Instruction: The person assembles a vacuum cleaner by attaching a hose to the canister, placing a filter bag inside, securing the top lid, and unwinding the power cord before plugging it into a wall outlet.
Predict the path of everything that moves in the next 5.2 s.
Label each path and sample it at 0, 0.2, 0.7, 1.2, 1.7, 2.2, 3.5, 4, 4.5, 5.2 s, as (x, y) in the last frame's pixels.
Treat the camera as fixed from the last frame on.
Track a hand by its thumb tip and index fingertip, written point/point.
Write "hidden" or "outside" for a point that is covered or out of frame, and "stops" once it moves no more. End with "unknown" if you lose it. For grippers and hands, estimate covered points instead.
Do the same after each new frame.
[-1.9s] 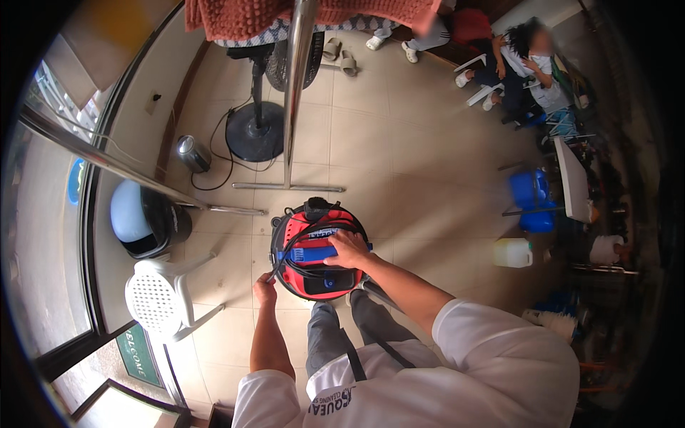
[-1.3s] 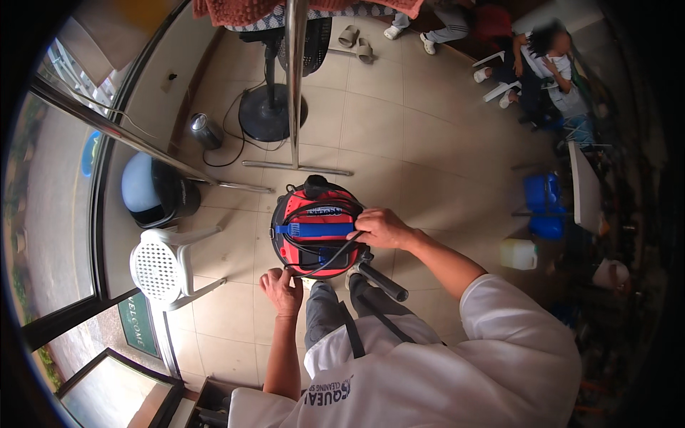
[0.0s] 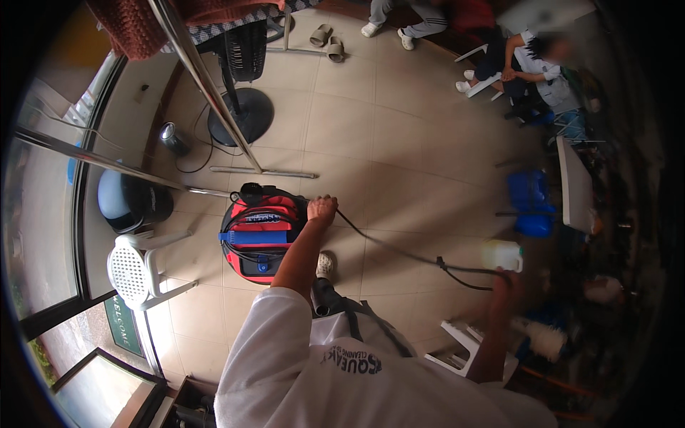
black power cord: (369, 238) (352, 234) (343, 234) (365, 322) (414, 225) (413, 306) (327, 216) (335, 314) (337, 312) (342, 329)
left hand: (333, 206)/(332, 206) (281, 204)/(281, 204) (210, 231)/(213, 228) (236, 271)/(239, 274) (356, 266)/(360, 245) (334, 246)/(332, 244) (154, 265)/(157, 256) (183, 297)/(183, 297) (221, 320)/(222, 323) (225, 248)/(225, 218)
right hand: (498, 272)/(499, 277) (561, 280)/(560, 274) (557, 267)/(556, 263) (596, 313)/(594, 308) (588, 355)/(583, 354) (582, 394)/(578, 393) (584, 294)/(575, 300) (567, 286)/(565, 280) (559, 296)/(551, 312) (569, 347)/(563, 353)

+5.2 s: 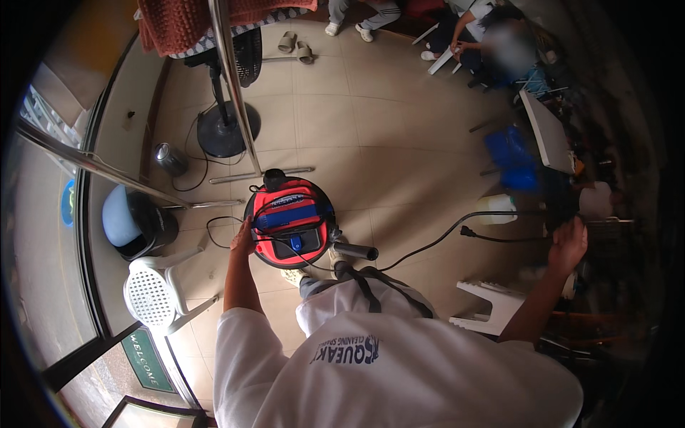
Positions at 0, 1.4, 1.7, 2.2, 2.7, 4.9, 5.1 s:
black power cord: (396, 263) (410, 140) (443, 131) (403, 170) (338, 200) (344, 227) (348, 228)
left hand: (252, 242)/(247, 213) (543, 85)/(537, 78) (592, 101)/(592, 104) (518, 121)/(505, 124) (362, 210)/(357, 206) (304, 229)/(299, 227) (297, 236)/(295, 232)
right hand: (578, 217)/(575, 224) (578, 238)/(572, 237) (507, 203)/(498, 167) (406, 184)/(402, 177) (379, 234)/(376, 236) (414, 190)/(416, 189) (409, 183)/(413, 181)

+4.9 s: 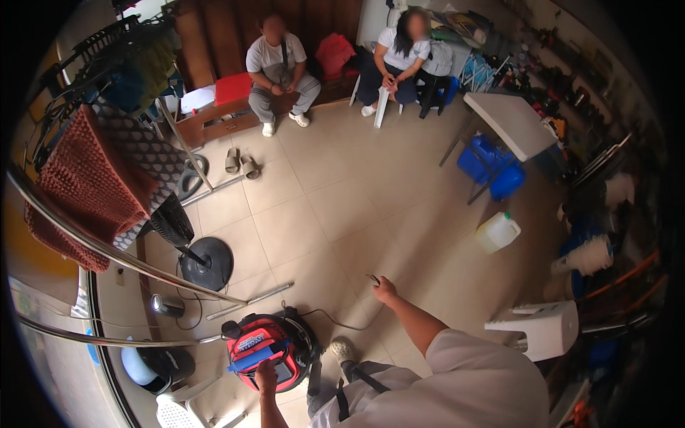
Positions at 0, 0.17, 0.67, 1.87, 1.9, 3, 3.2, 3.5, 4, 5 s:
black power cord: (342, 324) (347, 325) (367, 300) (369, 284) stops
left hand: (271, 363)/(269, 360) (270, 369)/(269, 364) (253, 389)/(253, 385) (248, 396)/(248, 392) (248, 393)/(249, 390) (237, 364)/(245, 361) (234, 365)/(242, 365) (235, 364)/(244, 362) (233, 363)/(238, 363) (238, 380)/(228, 372)
right hand: (374, 286)/(379, 282) (365, 282)/(371, 276) (330, 328)/(332, 324) (335, 339)/(335, 341) (333, 336)/(333, 338) (296, 319)/(293, 330) (296, 320)/(290, 330) (294, 325)/(293, 328) (306, 327)/(315, 326) (326, 325)/(325, 319)

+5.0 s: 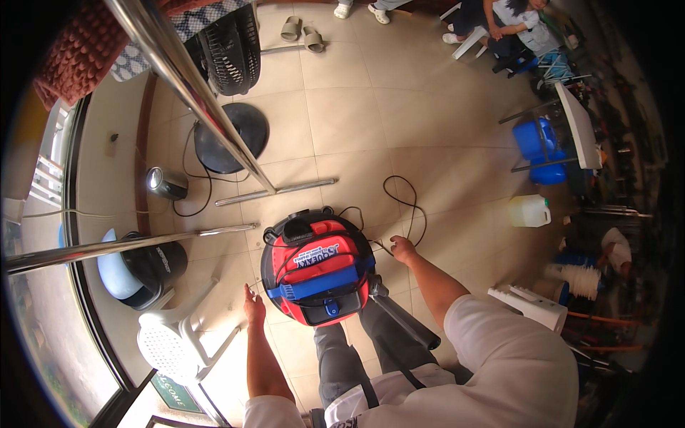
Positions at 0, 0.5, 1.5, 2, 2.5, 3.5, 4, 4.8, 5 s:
red vacuum lid with blue handle: (319, 273) (320, 276) (365, 274) (381, 264) (381, 263) (393, 264) (412, 264) (468, 248) (480, 251)
grey cloth filter bag with black rim: hidden hidden (293, 281) (300, 283) (295, 283) (306, 284) (296, 296) (275, 355) (240, 390)
left hand: (257, 297)/(244, 284) (286, 305)/(276, 295) (313, 340)/(330, 332) (306, 316)/(294, 310) (312, 308)/(299, 308) (363, 300)/(345, 284) (315, 323)/(307, 326) (251, 377)/(246, 381) (224, 421)/(221, 426)
right hand: (390, 245)/(389, 237) (327, 289)/(323, 273) (414, 296)/(408, 285) (436, 286)/(432, 275) (434, 283)/(432, 273) (450, 283)/(451, 277) (474, 284)/(477, 279) (525, 271)/(527, 262) (527, 272)/(531, 265)

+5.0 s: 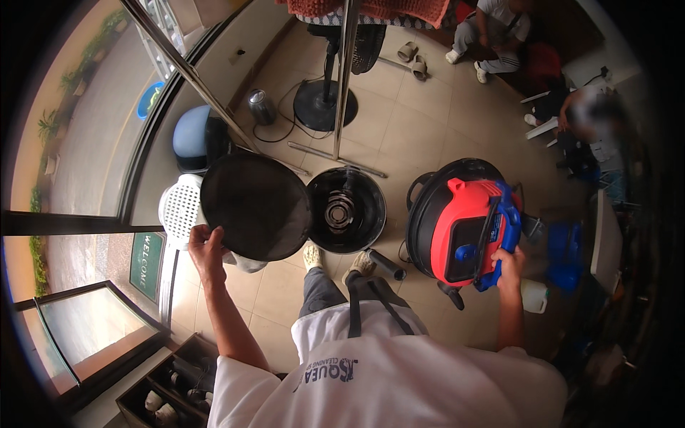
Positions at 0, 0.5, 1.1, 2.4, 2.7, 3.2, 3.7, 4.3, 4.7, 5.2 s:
red vacuum lid with blue handle: (466, 227) (448, 289) (417, 307) (401, 253) (402, 257) (400, 256) (403, 253) stops
grey cloth filter bag with black rim: (255, 209) (244, 243) (268, 218) stops
black ribbed vacuum hose: (348, 227) (348, 227) (348, 227) (318, 226) (344, 208) (362, 197) (374, 196) (374, 198) (296, 274) (252, 297)
left hand: (220, 227)/(212, 231) (223, 236)/(216, 236) (256, 232)/(250, 233) (368, 226)/(359, 223) (364, 221)/(361, 221) (348, 216)/(350, 215) (342, 202)/(341, 209) (287, 210)/(298, 216) (246, 287)/(247, 290) (206, 288)/(217, 287)
right hand: (497, 253)/(501, 248) (468, 307)/(471, 303) (433, 326)/(437, 323) (405, 266)/(421, 253) (403, 269)/(420, 261) (397, 269)/(414, 266) (402, 280)/(408, 278) (412, 286)/(415, 287) (415, 286)/(417, 286) (405, 288)/(406, 290)

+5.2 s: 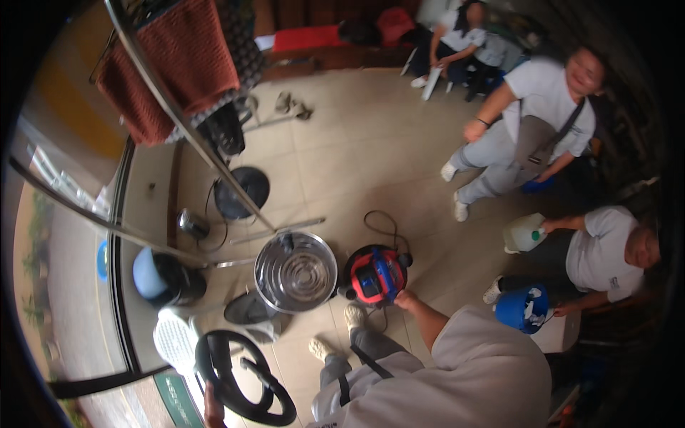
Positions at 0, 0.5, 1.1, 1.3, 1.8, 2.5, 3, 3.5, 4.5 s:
black ribbed vacuum hose: (241, 374) (217, 340) (226, 316) (233, 278) (264, 196) (234, 263) (297, 199) (477, 153) (498, 320)
left hand: (206, 383)/(217, 380) (210, 355)/(222, 342) (251, 355)/(218, 330) (268, 364)/(245, 335) (284, 373)/(267, 354) (271, 365)/(245, 340) (239, 382)/(210, 369) (236, 340)/(231, 330) (184, 339)/(176, 333)
right hand: (394, 301)/(397, 302) (274, 361)/(269, 341) (244, 348)/(246, 325) (274, 341)/(275, 319) (324, 319)/(330, 300) (273, 343)/(276, 312) (324, 279)/(321, 271) (630, 270)/(614, 244) (639, 298)/(628, 273)

